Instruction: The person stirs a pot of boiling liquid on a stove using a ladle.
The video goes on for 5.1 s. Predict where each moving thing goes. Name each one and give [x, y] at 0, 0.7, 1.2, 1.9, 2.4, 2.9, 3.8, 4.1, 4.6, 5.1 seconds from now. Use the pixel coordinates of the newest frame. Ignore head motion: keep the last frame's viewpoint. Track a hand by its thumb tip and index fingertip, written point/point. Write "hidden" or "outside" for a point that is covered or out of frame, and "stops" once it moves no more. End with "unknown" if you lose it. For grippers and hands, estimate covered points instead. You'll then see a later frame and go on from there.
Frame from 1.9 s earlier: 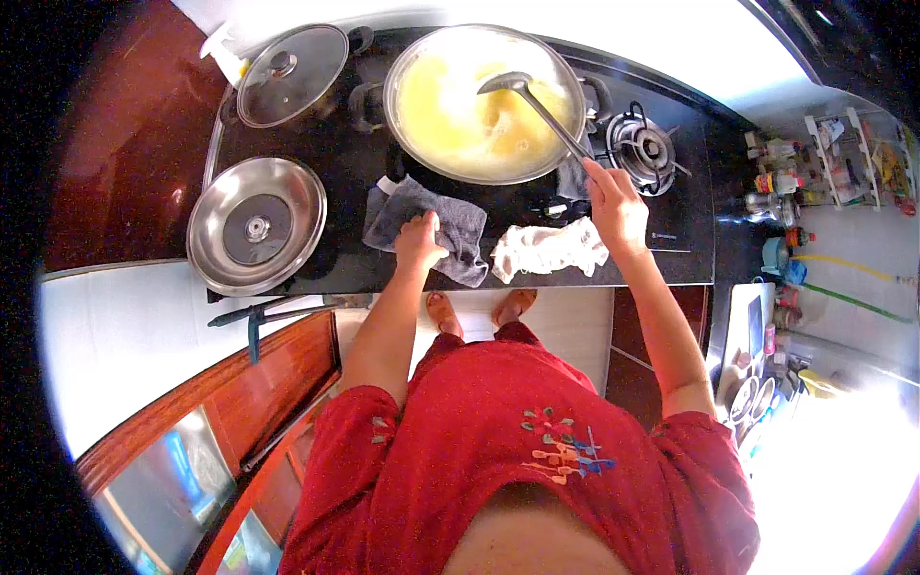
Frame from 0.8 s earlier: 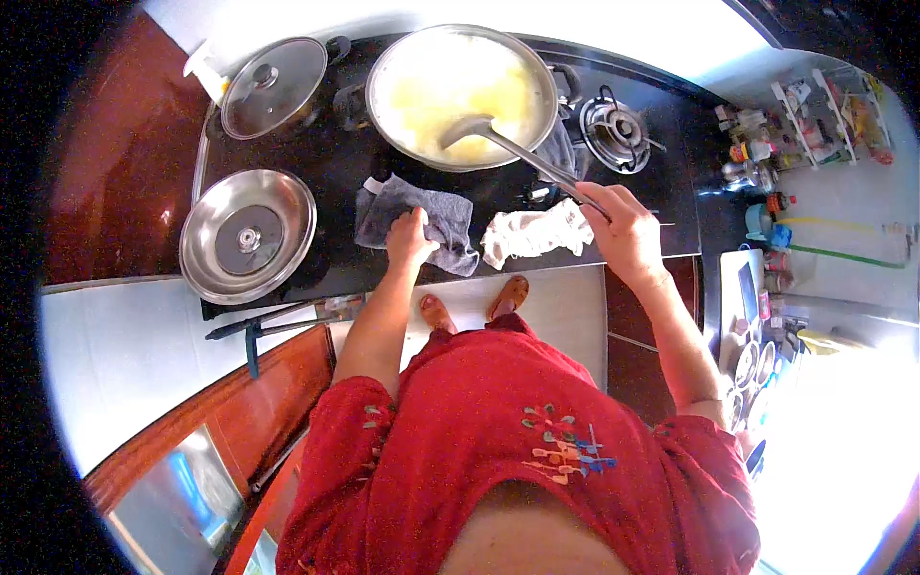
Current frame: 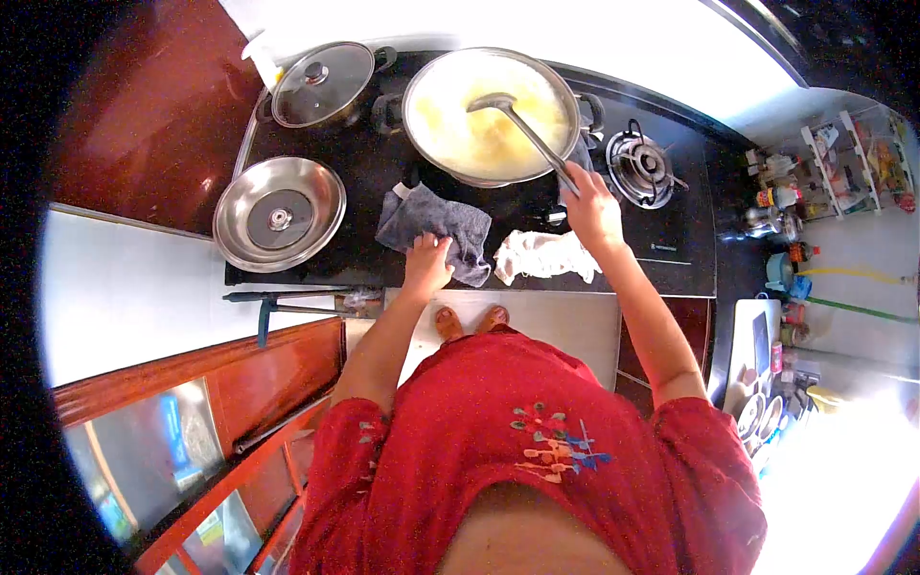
long metal ladle: [530, 135] [570, 107] [579, 147] [601, 63] [585, 98] [586, 154] [593, 58] [555, 85] [551, 96] [547, 140]
right hand: [565, 188]/[569, 167] [609, 146]/[610, 133] [628, 160]/[618, 165] [666, 126]/[657, 114] [650, 145]/[650, 128] [656, 152]/[638, 156] [666, 131]/[660, 106] [619, 135]/[608, 116] [609, 140]/[603, 123] [616, 191]/[608, 171]

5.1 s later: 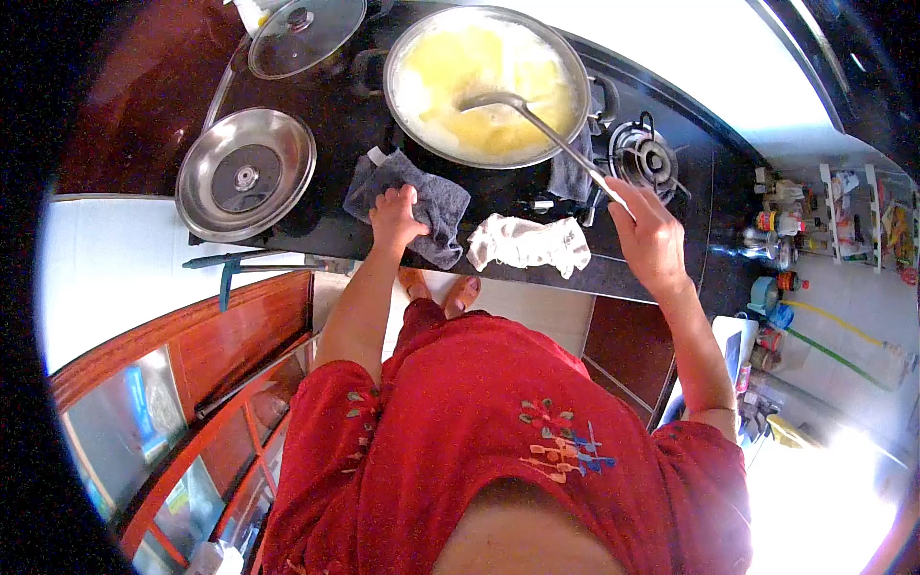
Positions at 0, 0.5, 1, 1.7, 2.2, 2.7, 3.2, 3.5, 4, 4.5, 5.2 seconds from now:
long metal ladle: [546, 131] [563, 160] [569, 125] [509, 93] [516, 141] [570, 155] [525, 116] [514, 82] [567, 84] [587, 126] [563, 137]
left hand: [421, 229]/[412, 199] [422, 230]/[411, 200] [422, 230]/[411, 199] [421, 229]/[411, 199] [422, 230]/[412, 199] [421, 230]/[411, 200] [422, 230]/[411, 199] [422, 230]/[411, 200] [422, 230]/[411, 198] [422, 229]/[412, 200] [427, 248]/[425, 210]
right hand: [616, 206]/[612, 182] [636, 235]/[637, 211] [623, 200]/[628, 175] [550, 149]/[557, 131] [580, 210]/[586, 184] [633, 220]/[639, 195] [563, 179]/[575, 151] [557, 139]/[567, 114] [613, 140]/[622, 126] [641, 175]/[637, 176] [647, 177]/[627, 183]

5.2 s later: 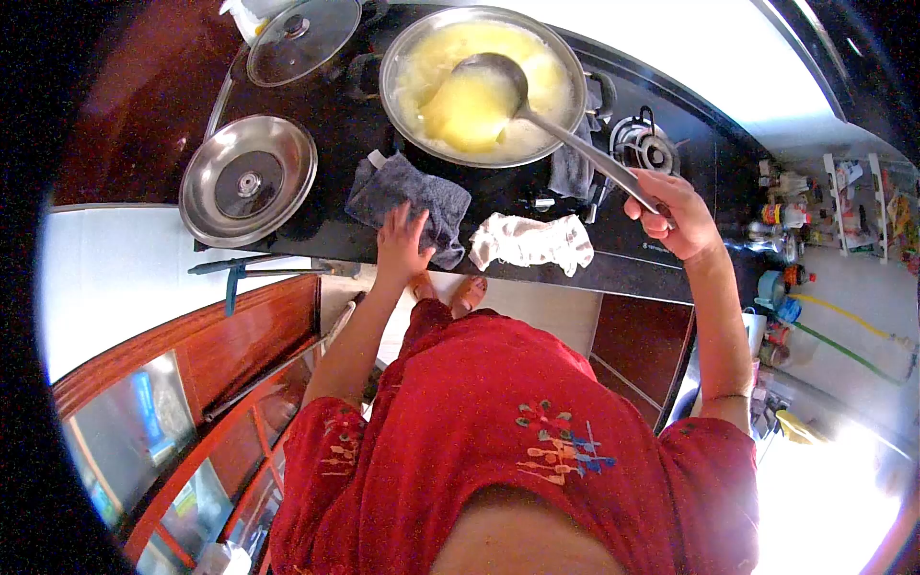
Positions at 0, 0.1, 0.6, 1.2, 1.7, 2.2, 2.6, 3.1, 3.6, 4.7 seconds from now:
long metal ladle: [561, 134] [572, 116] [604, 49] [544, 116] [549, 127] stops
left hand: [429, 249]/[426, 211] [434, 258]/[433, 216] [460, 268]/[460, 228] [434, 250]/[430, 248] [442, 260]/[439, 260] [443, 263]/[442, 261] [453, 266]/[450, 263] [444, 271]/[443, 270] stops
right hand: [644, 170]/[624, 177] [656, 162]/[632, 164] [667, 158]/[666, 135] [593, 183]/[603, 163] [609, 192]/[627, 176] [535, 249]/[539, 247] [546, 222]/[564, 210] [523, 206]/[560, 198] [526, 205]/[556, 200] [533, 205]/[565, 197]

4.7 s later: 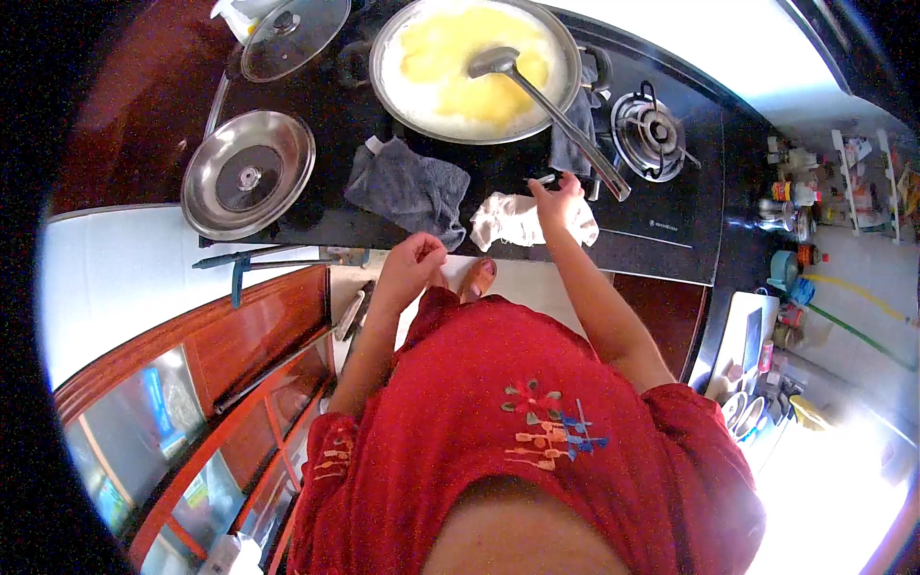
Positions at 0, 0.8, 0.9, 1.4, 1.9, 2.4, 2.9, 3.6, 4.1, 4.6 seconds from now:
long metal ladle: [548, 106] [526, 72] [522, 55] [563, 17] [598, 78] [551, 116] [479, 85] [578, 6] [562, 27] [513, 31]
left hand: [442, 253]/[440, 252] [463, 245]/[459, 245] [457, 248]/[454, 247] [452, 250]/[450, 246] [456, 247]/[452, 247] [449, 250]/[447, 249] [444, 240]/[442, 242] stops
right hand: [533, 183]/[566, 174] [583, 132]/[583, 99] [582, 108]/[578, 80] [628, 48]/[633, 39] [670, 81]/[663, 89] [638, 105]/[622, 120] [561, 92]/[544, 104] [655, 88]/[658, 72] [624, 112]/[618, 84] [554, 107]/[557, 83]

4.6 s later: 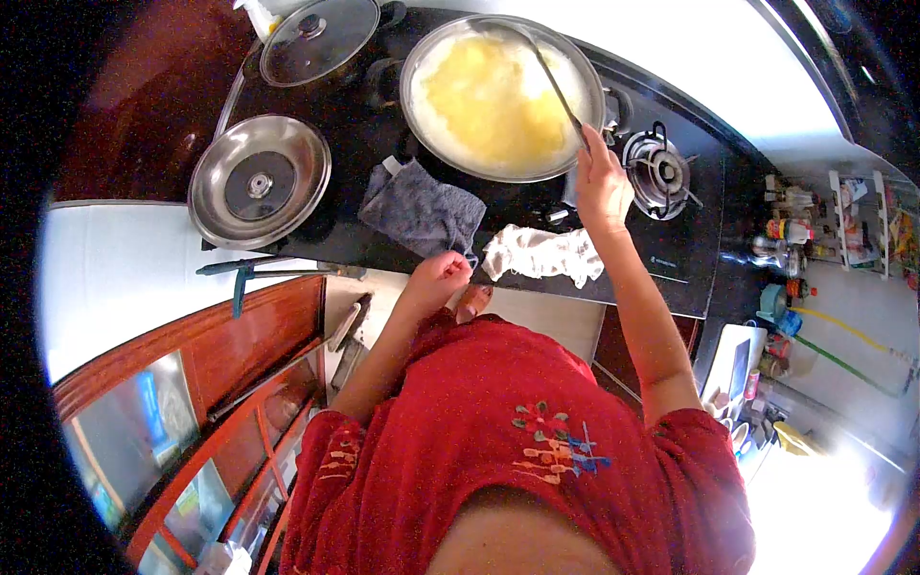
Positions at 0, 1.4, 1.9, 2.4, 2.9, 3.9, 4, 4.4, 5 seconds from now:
long metal ladle: [546, 69] [599, 91] [601, 54] [624, 81] [627, 136] [657, 57] [671, 51] [614, 115] [538, 150]
left hand: [468, 271]/[465, 273] [478, 283]/[476, 283] [473, 287]/[471, 286] [485, 282]/[482, 283] [487, 286]/[483, 284] [485, 285]/[481, 286] [484, 285]/[481, 285] [485, 283]/[482, 283] [468, 280]/[465, 279]
right hand: [582, 152]/[587, 129] [681, 165]/[674, 148] [662, 87]/[659, 74] [695, 114]/[692, 101] [707, 142]/[700, 146] [741, 135]/[735, 123] [745, 140]/[742, 123] [712, 173]/[704, 157] [626, 165]/[609, 166]

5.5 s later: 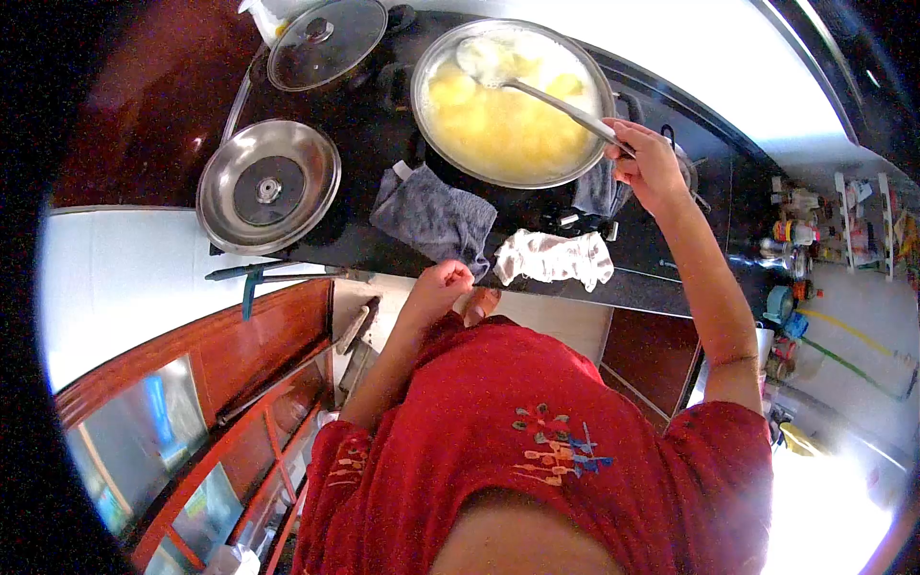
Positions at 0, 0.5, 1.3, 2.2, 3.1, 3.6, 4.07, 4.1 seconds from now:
long metal ladle: [538, 95] [606, 140] [627, 120] [611, 88] [586, 170] [557, 131] [676, 49] [680, 49]
left hand: [471, 280]/[467, 280] [490, 278]/[488, 278] stops
right hand: [618, 126]/[599, 124] [674, 188]/[660, 182] [701, 181]/[688, 170] [671, 148]/[669, 124] [674, 184]/[661, 193] [650, 172]/[631, 175] [742, 176]/[740, 153] [744, 177]/[743, 154]

